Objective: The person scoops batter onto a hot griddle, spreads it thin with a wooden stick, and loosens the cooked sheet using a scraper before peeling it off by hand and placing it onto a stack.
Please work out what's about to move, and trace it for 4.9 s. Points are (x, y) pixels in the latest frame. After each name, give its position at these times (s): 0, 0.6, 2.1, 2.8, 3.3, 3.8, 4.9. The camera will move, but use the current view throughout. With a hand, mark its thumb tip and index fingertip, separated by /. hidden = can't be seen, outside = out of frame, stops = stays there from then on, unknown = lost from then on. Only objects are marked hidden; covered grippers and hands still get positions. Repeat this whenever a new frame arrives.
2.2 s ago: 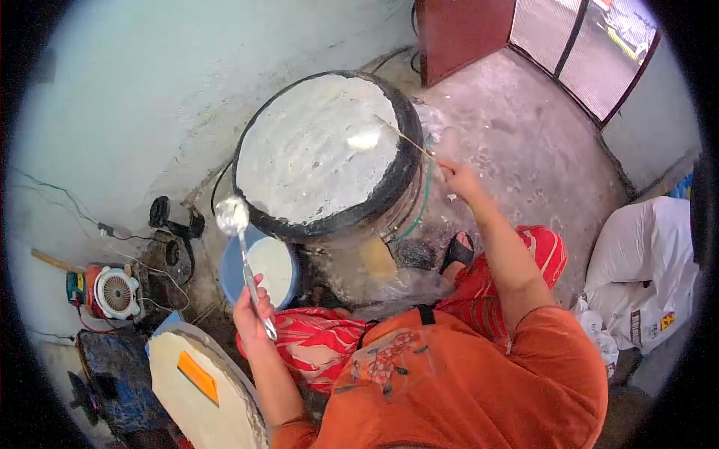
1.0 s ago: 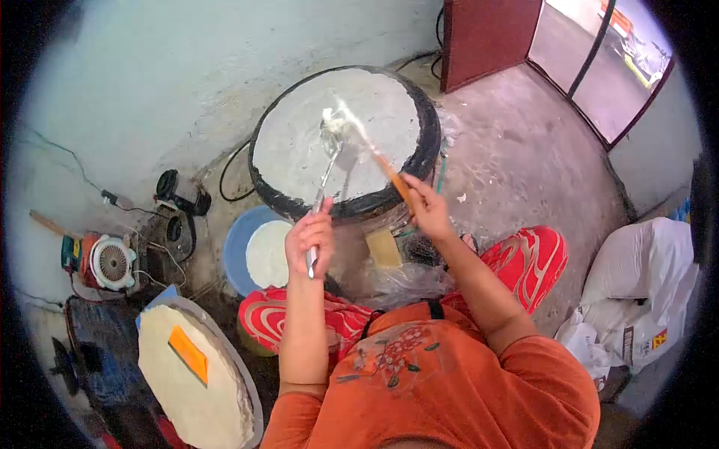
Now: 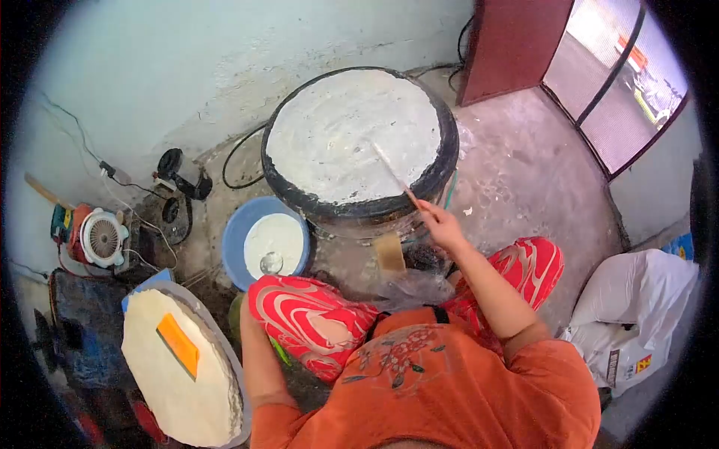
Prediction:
wooden spreading stick: (398, 180) (384, 182) (368, 161) (351, 174) (362, 168) (357, 171) (256, 292)
green plastic brush: (280, 351) (280, 351) (280, 351) (253, 317) (254, 319) (254, 320) (259, 331)
left hand: (252, 278)/(261, 275) (238, 220)/(244, 213) (237, 308)/(240, 303) (253, 316)/(255, 312) (258, 320)/(262, 318) (261, 325)/(264, 322) (273, 345)/(282, 346)
right hand: (420, 216)/(417, 204) (414, 214)/(410, 206) (401, 187)/(396, 178) (385, 202)/(378, 192) (400, 198)/(394, 188) (400, 194)/(393, 185) (274, 276)/(270, 277)

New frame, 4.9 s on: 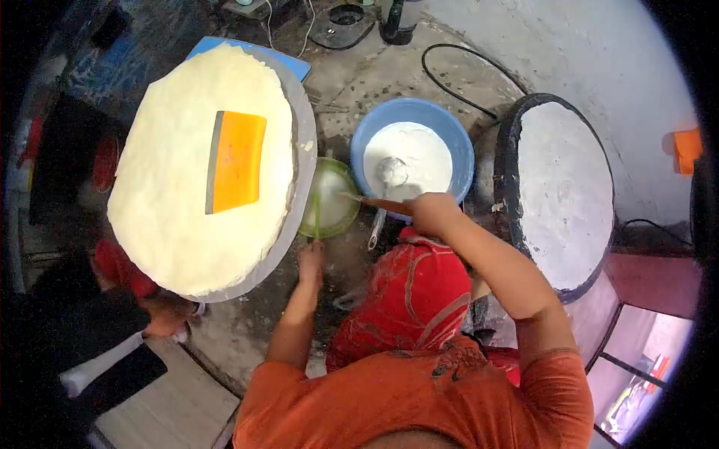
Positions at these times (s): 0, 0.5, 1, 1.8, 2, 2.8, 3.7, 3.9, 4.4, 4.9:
wooden spreading stick: (381, 203) (357, 199) (386, 187) (401, 196) (444, 186) (541, 222) (593, 277) (582, 278) (574, 290) (570, 304)
left hand: (317, 243)/(322, 249) (307, 233)/(307, 237) (308, 231)/(305, 237) (320, 238)/(320, 243) (329, 241)/(327, 241) (357, 269)/(357, 245) unknown
right hand: (421, 219)/(409, 209) (403, 216)/(397, 212) (432, 215)/(415, 200) (465, 227)/(447, 214) (482, 242)/(475, 216) (531, 283)/(536, 263) (565, 320)/(573, 307) (556, 319)/(561, 307) (552, 326)/(552, 314) (534, 348)/(540, 337)

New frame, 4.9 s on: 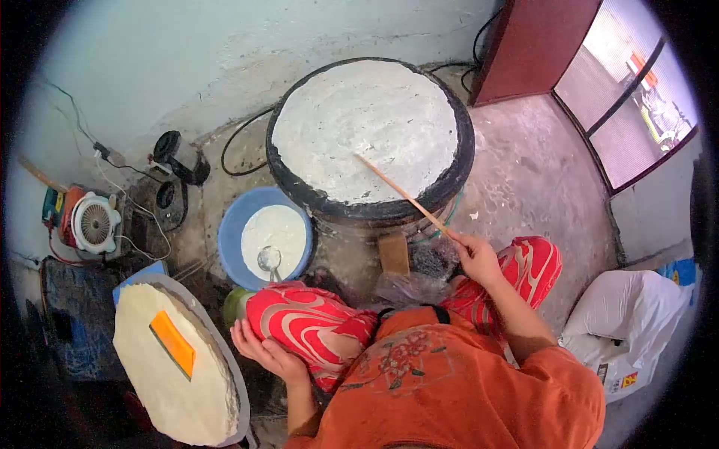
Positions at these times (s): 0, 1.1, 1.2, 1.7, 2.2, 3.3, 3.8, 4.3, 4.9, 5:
wooden spreading stick: (407, 196) (319, 236) (308, 231) (299, 236) (295, 243) stops
orange scraper: (172, 342) (172, 342) (172, 342) (168, 334) (150, 345) (473, 124) (431, 66) (344, 48) (302, 203) (357, 235)
left hand: (265, 339)/(245, 321) (262, 343)/(241, 326) (257, 344)/(233, 331) (185, 340)/(171, 346) (144, 355)/(144, 359) (285, 264)/(266, 251) (292, 230)/(274, 223) (278, 231)/(265, 231) (270, 239)/(258, 232) (271, 249)/(256, 240)
right hand: (459, 245)/(453, 232) (369, 258)/(359, 248) (342, 255)/(335, 245) (331, 269)/(323, 255) (350, 271)/(344, 264) (480, 122)/(495, 108) (440, 64)/(445, 56) (356, 44)/(348, 32) (283, 194)/(281, 200) (330, 234)/(330, 232)

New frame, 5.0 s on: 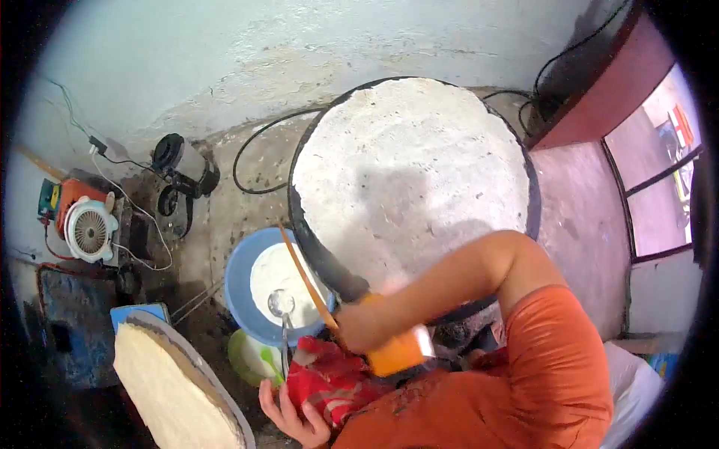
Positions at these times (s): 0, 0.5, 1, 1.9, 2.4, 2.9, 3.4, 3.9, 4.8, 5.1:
orange scraper: (395, 346) (535, 232) (496, 317) (481, 349) (473, 387) (486, 377) (458, 283) outside (224, 405) (220, 394)
thin round pancake sheet: (409, 185) (409, 185) (413, 179) (431, 147) (403, 207) (376, 209) (259, 257) (98, 298) (179, 391) (180, 392)
left hand: (305, 403)/(284, 384) (308, 418)/(291, 406) (429, 348)/(441, 315) (473, 260)/(477, 247) (400, 342)/(390, 321) (288, 259)/(282, 254) (93, 376)/(85, 369) unknown
right hand: (363, 338)/(364, 335) (540, 232)/(552, 218) (493, 316)/(507, 302) (480, 352)/(489, 329) (480, 384)/(476, 366) (515, 336)/(509, 315) (497, 192)/(490, 144) unknown

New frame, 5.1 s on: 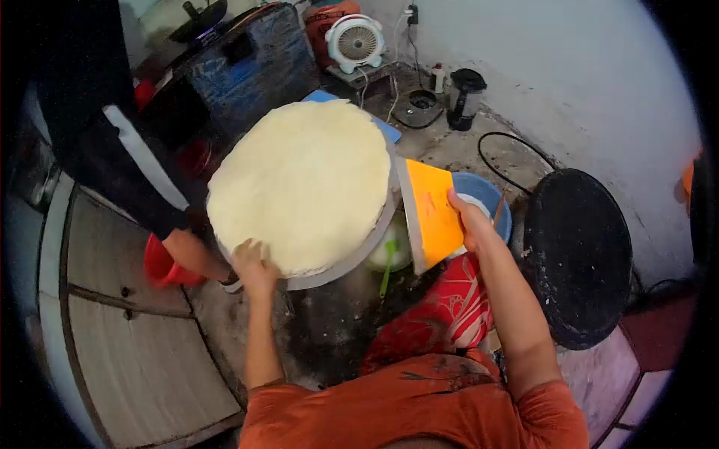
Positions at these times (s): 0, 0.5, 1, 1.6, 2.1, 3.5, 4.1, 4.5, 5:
metal ladle: (434, 247) (434, 247) (434, 247) (434, 247) (434, 247) (434, 247) (434, 247) (441, 244) (449, 236)
wooden spreading stick: (499, 212) (499, 212) (499, 212) (545, 215) (619, 313) (451, 224) (453, 209) (515, 223) (566, 248)
orange scraper: (430, 213) (350, 171) (328, 179) stops
green plastic brush: (388, 268) (388, 268) (388, 268) (388, 268) (388, 268) (389, 252) (388, 250) (394, 257) (394, 257)
left hand: (260, 258)/(261, 244) (336, 200)/(338, 198) (329, 217)/(330, 213) (333, 244)/(315, 229) (421, 266)/(422, 252) (386, 274)/(381, 273) (385, 272)/(378, 268) (434, 242)/(443, 255) (447, 249)/(447, 254)
right hand: (451, 191)/(435, 200) (436, 201)/(434, 194) (493, 268)/(493, 269) (527, 275)/(532, 263) (571, 356)/(592, 342) (473, 247)/(467, 242) (487, 251)/(488, 239) (534, 296)/(539, 298) (554, 330)/(555, 330)

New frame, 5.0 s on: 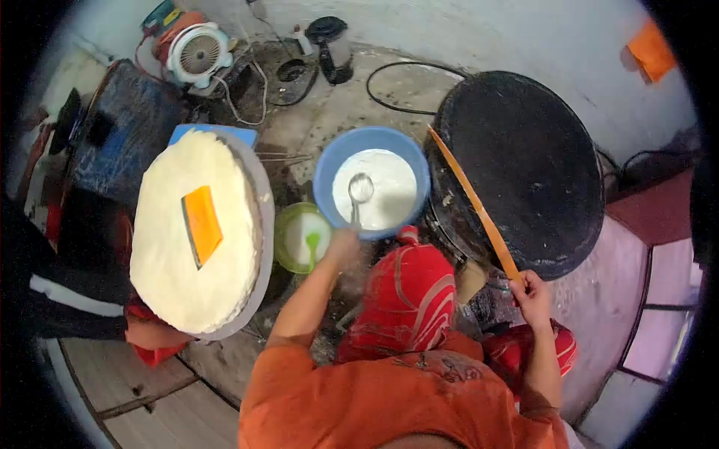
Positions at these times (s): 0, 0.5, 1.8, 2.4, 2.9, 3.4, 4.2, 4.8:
metal ladle: (356, 210) (376, 207) (383, 218) (344, 165) (422, 108) (454, 150) (461, 108) (470, 75)
wooden spreading stick: (476, 205) (482, 209) (484, 203) (490, 199) (529, 201) (507, 172) (528, 180) (488, 155)
left hand: (353, 230)/(357, 234) (366, 234)/(360, 233) (368, 228)/(379, 234) (321, 212)/(341, 215) (407, 139)/(429, 147) (461, 177)/(465, 173) (465, 122)/(476, 124) (471, 105)/(496, 91)
right hand: (511, 283)/(514, 282) (514, 285)/(517, 281) (513, 283)/(516, 280) (522, 284)/(517, 278) (532, 291)/(536, 280) (532, 241)/(534, 218) (551, 251)/(555, 227) (520, 212)/(520, 188)

